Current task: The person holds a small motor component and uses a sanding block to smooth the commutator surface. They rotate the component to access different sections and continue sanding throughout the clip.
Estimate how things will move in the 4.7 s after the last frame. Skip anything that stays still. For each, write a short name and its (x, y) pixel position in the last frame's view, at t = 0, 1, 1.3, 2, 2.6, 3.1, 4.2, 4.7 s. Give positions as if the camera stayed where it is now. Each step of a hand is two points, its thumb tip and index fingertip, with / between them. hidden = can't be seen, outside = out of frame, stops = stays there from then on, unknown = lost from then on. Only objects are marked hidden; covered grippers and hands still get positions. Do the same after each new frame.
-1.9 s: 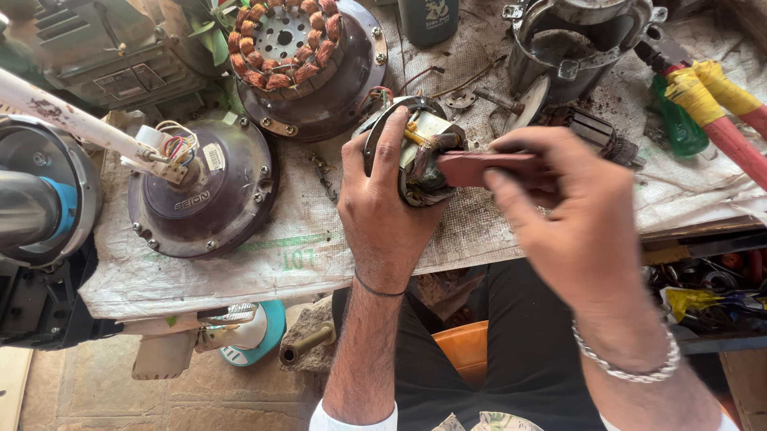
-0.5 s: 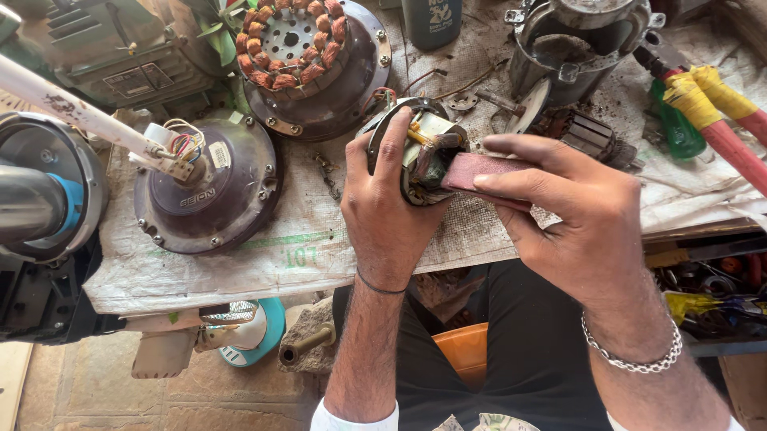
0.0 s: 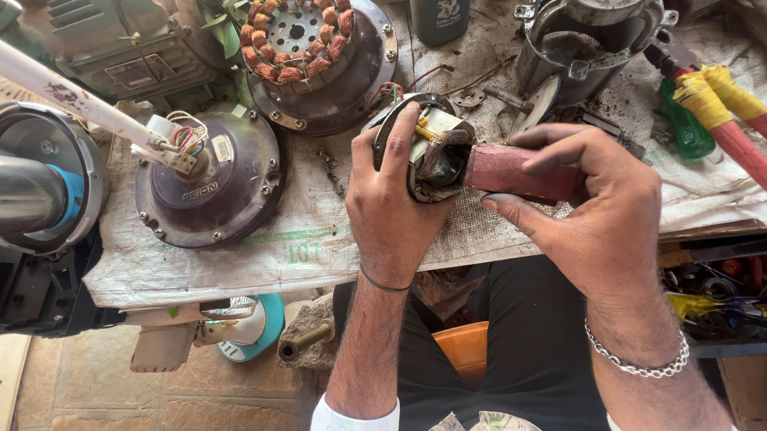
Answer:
folded reddish sandpaper: (518, 172) (558, 174) (548, 169) (572, 172) (575, 175) (596, 170) (580, 162) (495, 177)
right hand: (492, 197)/(527, 160) (561, 203)/(548, 162) (538, 191)/(538, 151) (546, 189)/(560, 158) (533, 172)/(542, 183) (555, 149)/(540, 139) (656, 133)/(590, 133) (506, 181)/(515, 155)

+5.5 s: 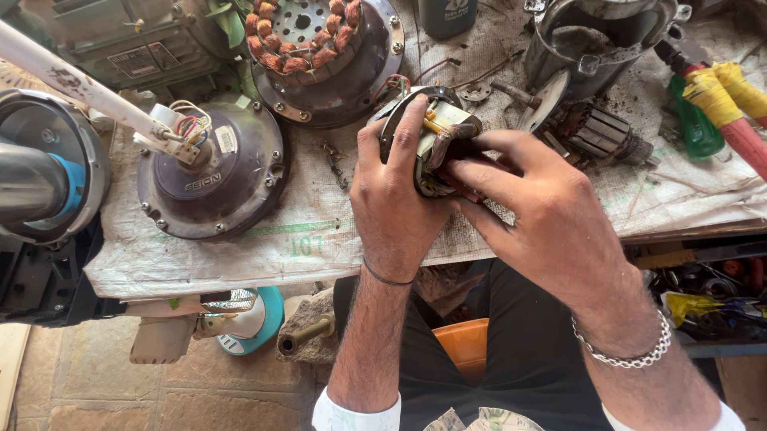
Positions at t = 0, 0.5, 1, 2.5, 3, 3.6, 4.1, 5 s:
folded reddish sandpaper: (465, 180) (462, 181) (456, 176) (453, 178) (455, 182) (463, 180) (459, 175) (463, 162)
right hand: (460, 211)/(458, 166) (462, 201)/(464, 161) (462, 188)/(460, 161) (471, 191)/(460, 161) (483, 188)/(455, 165) (469, 183)/(453, 161) (476, 182)/(456, 161) (483, 158)/(472, 152)

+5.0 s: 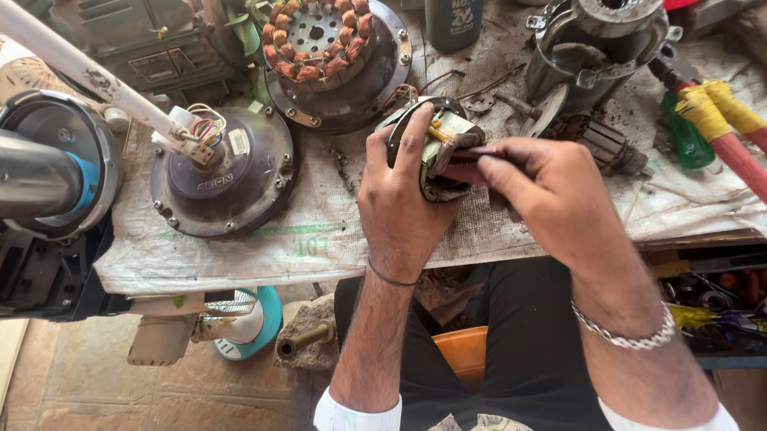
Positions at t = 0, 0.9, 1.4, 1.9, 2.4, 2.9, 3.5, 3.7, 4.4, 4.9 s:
small motor stator with black end bracket: (439, 146) (439, 146) (438, 146) (437, 147) (436, 149) (438, 149) (435, 148) (435, 147) (429, 125) (429, 125)
folded reddish sandpaper: (467, 168) (467, 177) (466, 188) (459, 188) (456, 189) (532, 186) (525, 162) (545, 156) (533, 148) (485, 165)
left hand: (466, 178)/(425, 102) (466, 180)/(424, 103) (467, 175)/(425, 100) (482, 180)/(422, 103) (486, 181)/(420, 104) (469, 177)/(424, 106) (463, 176)/(423, 105) (462, 173)/(422, 104) (505, 212)/(422, 112) (486, 198)/(455, 141)
right hand: (486, 163)/(476, 158) (477, 183)/(467, 169) (468, 201)/(465, 175) (469, 200)/(457, 175) (469, 195)/(455, 175) (559, 196)/(534, 169) (535, 184)/(544, 156) (539, 179)/(562, 131) (551, 145)/(544, 126) (498, 174)/(528, 142)

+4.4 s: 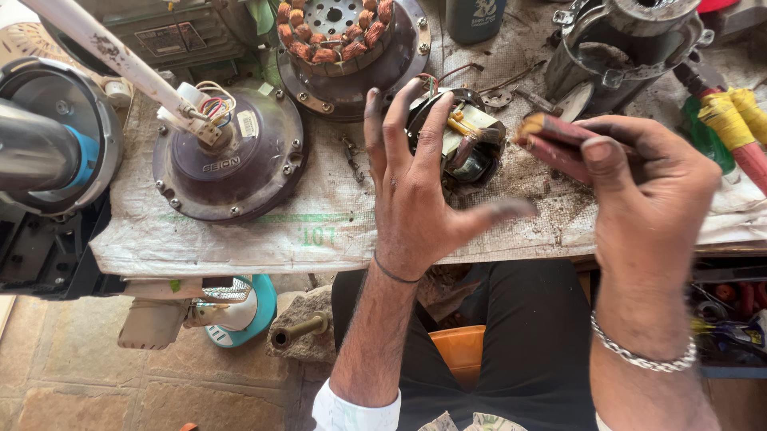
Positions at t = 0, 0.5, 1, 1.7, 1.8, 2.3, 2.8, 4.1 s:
small motor stator with black end bracket: (457, 138) (457, 138) (457, 138) (457, 138) (457, 138) (457, 138) (457, 138) (472, 143)
folded reddish sandpaper: (563, 145) (508, 161) (491, 148) (479, 173) (473, 171) (476, 149) (486, 149) (564, 113)
left hand: (526, 210)/(445, 102) (507, 195)/(478, 134) (500, 184)/(469, 149) (463, 170)/(455, 135) (462, 167)/(452, 137) (471, 177)/(454, 100) (476, 165)/(453, 108) (512, 182)/(432, 94)
right hand: (586, 142)/(575, 122) (521, 170)/(557, 139) (516, 185)/(545, 124) (507, 223)/(515, 160) (501, 225)/(508, 159) (485, 199)/(493, 126) (499, 172)/(505, 142) (571, 133)/(581, 117)

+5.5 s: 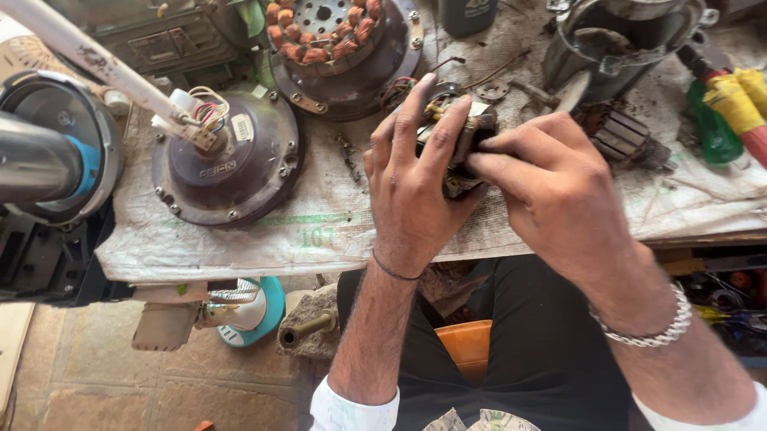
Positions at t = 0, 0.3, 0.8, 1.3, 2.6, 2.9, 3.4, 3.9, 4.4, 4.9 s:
left hand: (482, 178)/(468, 101) (481, 183)/(468, 104) (479, 182)/(465, 102) (483, 182)/(468, 105) (480, 184)/(464, 105) (490, 175)/(465, 107) (485, 177)/(459, 111) (476, 181)/(459, 108) (489, 190)/(462, 115) (489, 193)/(464, 110)
right hand: (498, 174)/(473, 155) (506, 177)/(473, 162) (511, 178)/(477, 169) (512, 170)/(483, 154) (506, 193)/(480, 162) (483, 188)/(462, 153) (488, 201)/(473, 168) (488, 207)/(477, 176) (494, 189)/(475, 173) (509, 197)/(484, 171)

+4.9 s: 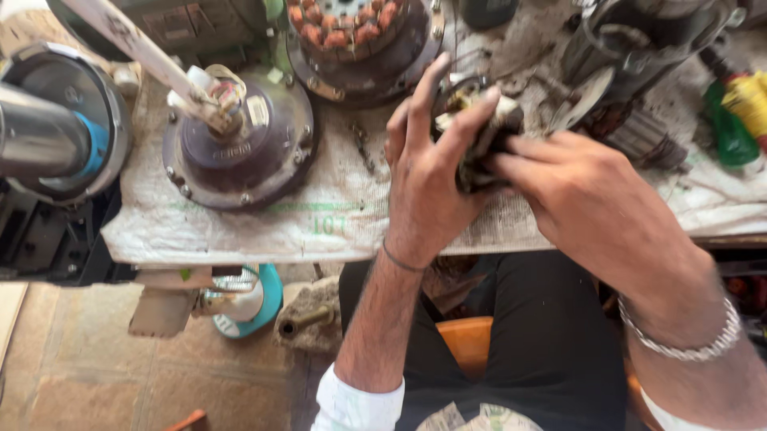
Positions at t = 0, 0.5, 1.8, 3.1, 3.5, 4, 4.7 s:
folded reddish sandpaper: hidden hidden (506, 154) (506, 164) (493, 169) stops
left hand: (507, 186)/(493, 98) (506, 181)/(505, 94) (500, 170)/(509, 91) (516, 181)/(504, 106) (506, 176)/(498, 101) (504, 179)/(491, 105) (497, 180)/(490, 104)
right hand: (531, 189)/(506, 162) (540, 189)/(515, 169) (555, 196)/(527, 161) (514, 186)/(506, 154) (512, 200)/(499, 164) (505, 201)/(490, 175) (502, 199)/(493, 171)

